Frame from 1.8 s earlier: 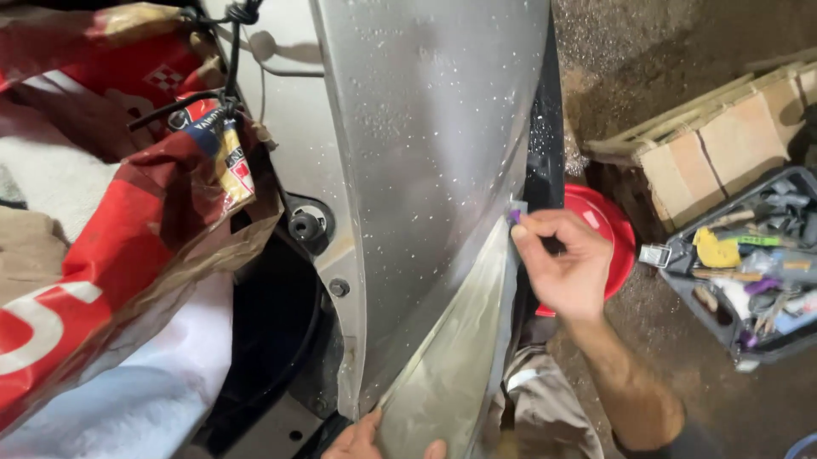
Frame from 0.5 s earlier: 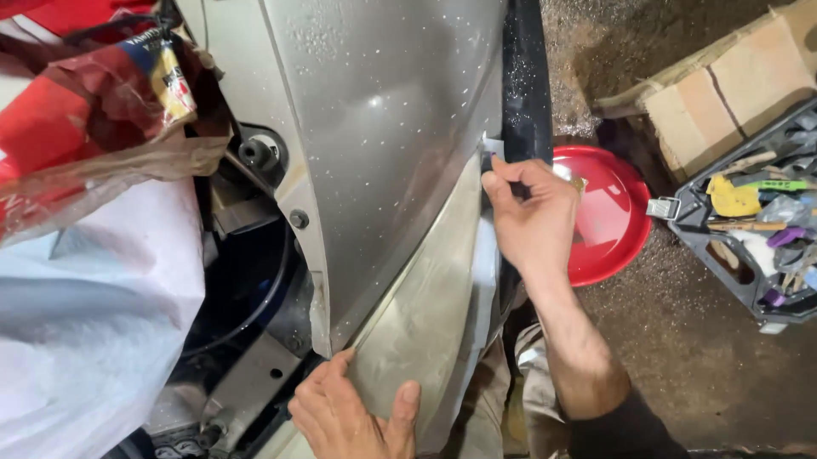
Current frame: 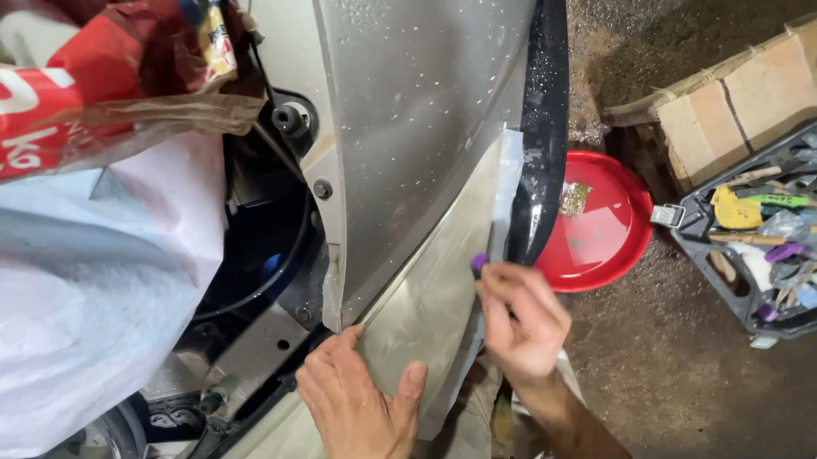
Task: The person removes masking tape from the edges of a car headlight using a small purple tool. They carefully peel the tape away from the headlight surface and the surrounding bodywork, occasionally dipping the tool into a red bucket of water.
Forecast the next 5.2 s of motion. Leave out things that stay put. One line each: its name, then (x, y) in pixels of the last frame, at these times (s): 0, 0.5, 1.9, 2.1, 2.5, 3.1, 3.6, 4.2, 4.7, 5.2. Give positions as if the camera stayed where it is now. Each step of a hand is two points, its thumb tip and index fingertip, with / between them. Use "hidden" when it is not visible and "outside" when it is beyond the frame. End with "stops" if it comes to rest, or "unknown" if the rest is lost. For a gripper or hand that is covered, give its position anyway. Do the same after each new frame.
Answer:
small purple block wrapped in dark sandpaper: (480, 264) (476, 221) (380, 334) (457, 203) (478, 223) (487, 267) (485, 270) (483, 277) (451, 390) (460, 341)
left hand: (416, 372)/(350, 329) (405, 374)/(347, 334) (347, 394)/(341, 341) (352, 396)/(341, 342) (373, 391)/(347, 338) (397, 384)/(353, 335) (401, 387)/(357, 335) (389, 406)/(350, 339) (405, 401)/(367, 355) (400, 407)/(365, 354)
right hand: (484, 270)/(485, 264) (480, 232)/(482, 236) (398, 338)/(405, 337) (459, 229)/(461, 243) (478, 235)/(485, 229) (487, 271)/(491, 282) (491, 276)/(487, 277) (480, 295)/(479, 294) (452, 385)/(453, 391) (462, 344)/(464, 348)

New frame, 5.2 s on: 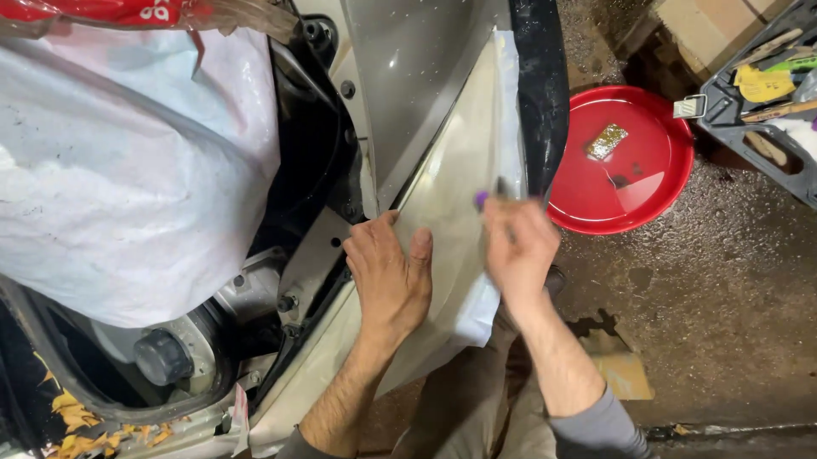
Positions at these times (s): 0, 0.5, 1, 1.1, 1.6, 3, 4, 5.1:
small purple block wrapped in dark sandpaper: (481, 200) (470, 144) (387, 212) (412, 156) (452, 152) (456, 210) (405, 243) (423, 295)
left hand: (428, 230)/(399, 216) (382, 216)/(386, 205) (311, 228)/(345, 216) (292, 231)/(337, 218) (363, 293)/(322, 273) (391, 305)/(344, 274) outside outside
right hand: (484, 203)/(485, 205) (477, 165)/(473, 172) (403, 215)/(409, 215) (416, 180)/(424, 186) (451, 178)/(463, 186) (466, 212)/(469, 209) (410, 248)/(422, 239) (419, 304)/(437, 297)

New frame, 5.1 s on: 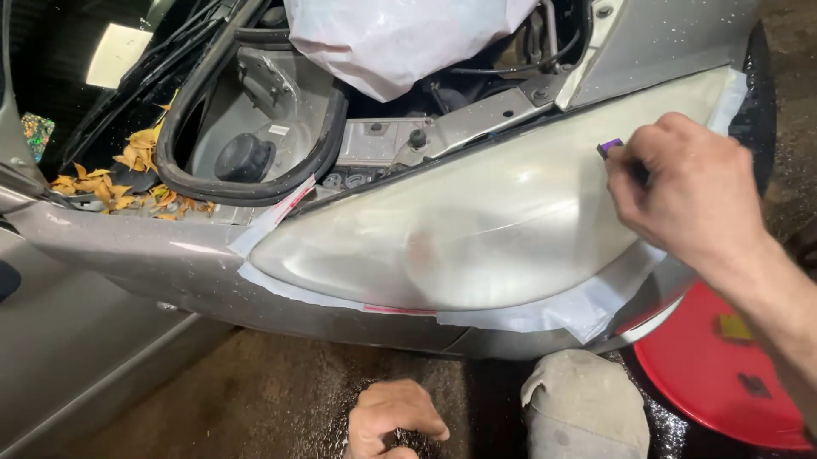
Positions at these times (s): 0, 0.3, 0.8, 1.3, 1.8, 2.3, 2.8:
small purple block wrapped in dark sandpaper: (610, 150) (428, 219) (546, 228) (558, 236) hidden hidden hidden
left hand: outside/(451, 439) (512, 424)/(527, 413) (540, 292)/(533, 259) (567, 264)/(556, 247) (686, 145)/(691, 158) (680, 178)/(671, 183) (673, 183)/(681, 186)
right hand: (598, 160)/(618, 171) (454, 240)/(459, 241) (550, 243)/(559, 268) (624, 299)/(605, 245) (746, 309)/(748, 291) (803, 315)/(795, 300) outside

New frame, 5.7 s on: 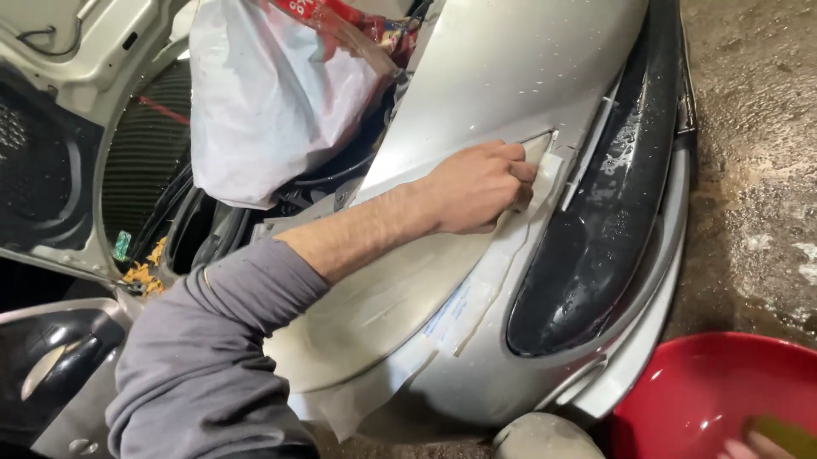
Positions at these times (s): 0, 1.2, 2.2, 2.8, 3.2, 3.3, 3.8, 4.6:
left hand: (510, 197)/(504, 203) (494, 248)/(476, 255) (437, 327)/(421, 324) (490, 268)/(476, 271) (565, 151)/(549, 156) (551, 167)/(538, 170) (440, 312)/(426, 316) (472, 230)/(471, 235)
right hand: (662, 432)/(672, 383) (504, 291)/(505, 273) (501, 290)/(498, 277) (504, 292)/(509, 281) (507, 292)/(506, 271) stops

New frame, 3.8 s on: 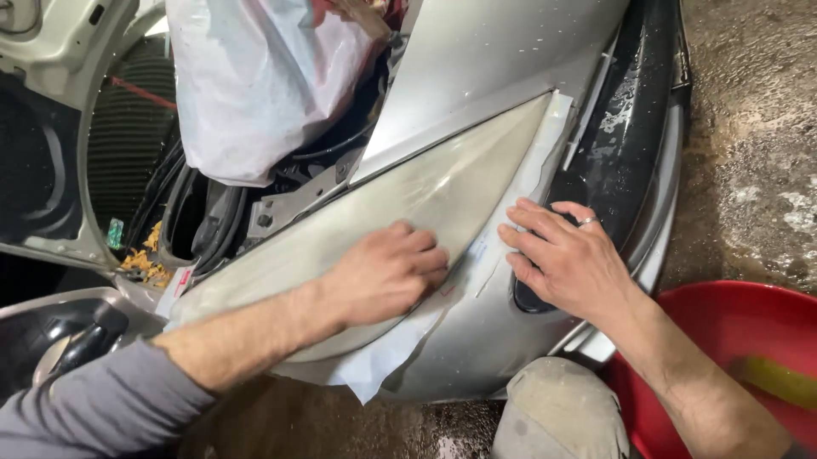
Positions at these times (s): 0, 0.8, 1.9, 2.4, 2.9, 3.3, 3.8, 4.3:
small purple block wrapped in dark sandpaper: hidden hidden hidden (276, 337) (414, 442) outside outside outside
left hand: (439, 272)/(425, 277) (466, 192)/(465, 197) (440, 291)/(430, 287) (266, 350)/(277, 347) (390, 446)/(412, 428) outside/(391, 458) outside outside
right hand: (505, 252)/(501, 233) (504, 252)/(501, 230) (514, 249)/(508, 229) (497, 269)/(490, 237) (423, 455)/(432, 437) outside outside outside

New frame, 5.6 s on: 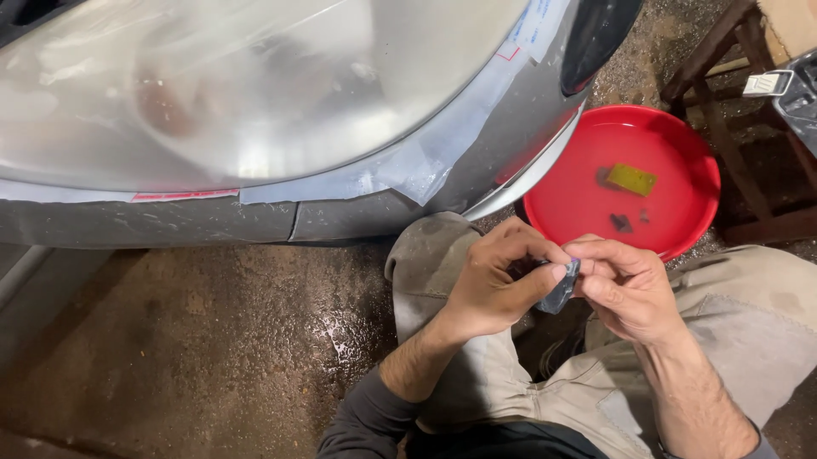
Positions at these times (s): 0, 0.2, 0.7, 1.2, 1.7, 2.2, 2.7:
small purple block wrapped in dark sandpaper: (563, 279) (562, 273) (566, 259) (538, 145) (492, 29) (475, 67) (462, 71)
left hand: (562, 266)/(565, 258) (562, 265)/(560, 248) (577, 277)/(558, 256) (496, 242)/(463, 210) (434, 186)/(403, 175) (437, 164)/(417, 151) (426, 164)/(415, 156)
right hand: (590, 282)/(573, 253) (581, 280)/(573, 252) (578, 275)/(577, 269) (559, 152)/(540, 142) (502, 13)/(509, 25) (500, 41)/(496, 56) (483, 105)/(475, 103)

